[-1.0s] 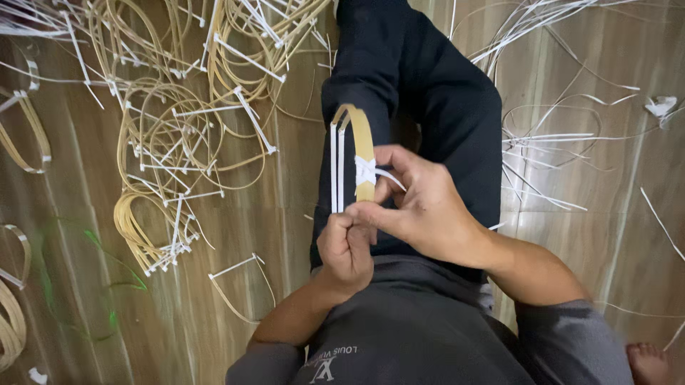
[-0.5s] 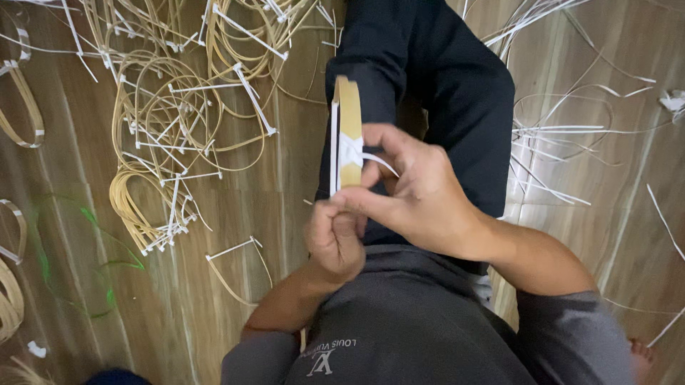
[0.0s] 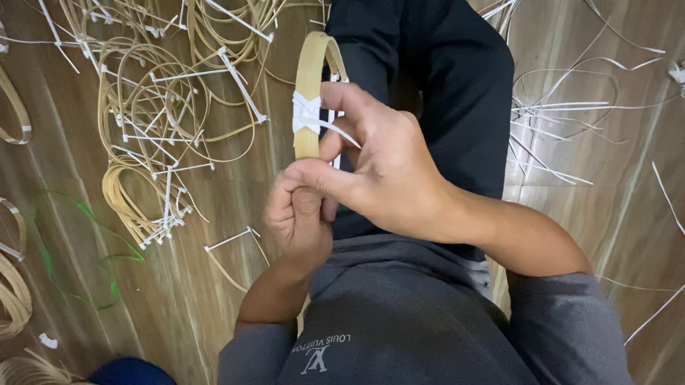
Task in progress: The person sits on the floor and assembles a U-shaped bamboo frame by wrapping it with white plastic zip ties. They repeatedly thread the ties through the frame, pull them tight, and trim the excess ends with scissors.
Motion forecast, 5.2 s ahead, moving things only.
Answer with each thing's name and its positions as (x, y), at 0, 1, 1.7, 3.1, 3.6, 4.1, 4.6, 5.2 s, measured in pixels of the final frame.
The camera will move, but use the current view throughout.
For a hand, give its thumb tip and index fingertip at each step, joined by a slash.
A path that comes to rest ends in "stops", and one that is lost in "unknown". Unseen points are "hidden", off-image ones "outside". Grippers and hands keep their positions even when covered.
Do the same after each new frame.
U-shaped bamboo frame with white bindings: (312, 115) (273, 121) (330, 115) (332, 106) (340, 122) (345, 116) (357, 127) (378, 129)
long white plastic strip: hidden (428, 204) (357, 172) (396, 180) (406, 191) (358, 167) (354, 174) (365, 172)
left hand: (301, 184)/(323, 174) (223, 124)/(254, 126) (313, 164)/(322, 172) (325, 161)/(328, 168) (324, 156)/(328, 158) (330, 165)/(334, 163) (332, 166)/(338, 175) (335, 167)/(346, 180)
right hand: (294, 169)/(299, 96) (335, 208)/(329, 195) (365, 184)/(369, 198) (361, 163)/(368, 200) (363, 187)/(372, 206) (373, 183)/(376, 179) (373, 188)/(372, 184) (380, 189)/(376, 183)

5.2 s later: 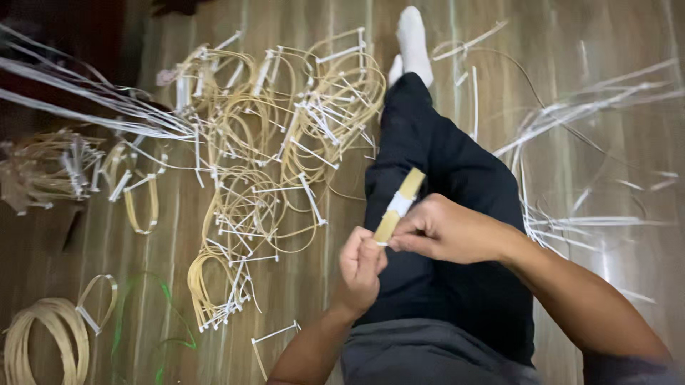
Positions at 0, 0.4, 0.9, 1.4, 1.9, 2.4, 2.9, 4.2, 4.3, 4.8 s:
U-shaped bamboo frame with white bindings: (396, 211) (390, 210) (378, 209) (379, 214) (384, 217) (438, 247) (431, 238) (387, 190) (391, 194) (379, 184)
long white plastic strip: (387, 244) (379, 242) (386, 229) (387, 234) (390, 234) (389, 241) (380, 229) (359, 262) (371, 258) (370, 268)
left hand: (364, 237)/(372, 249) (358, 229)/(365, 243) (348, 230)/(354, 244) (350, 231)/(356, 249) (355, 236)/(365, 256) (390, 253)/(394, 275) (388, 245)/(400, 260) (360, 211)/(365, 225) (361, 215)/(365, 229) (343, 216)/(343, 225)
right hand: (395, 247)/(393, 244) (388, 247)/(385, 243) (395, 232)/(392, 226) (396, 236)/(396, 232) (400, 237)/(400, 231) (390, 232)/(388, 229) (380, 226)/(378, 218) (382, 275)/(377, 267) (387, 262)/(384, 255) (399, 268)/(395, 258)

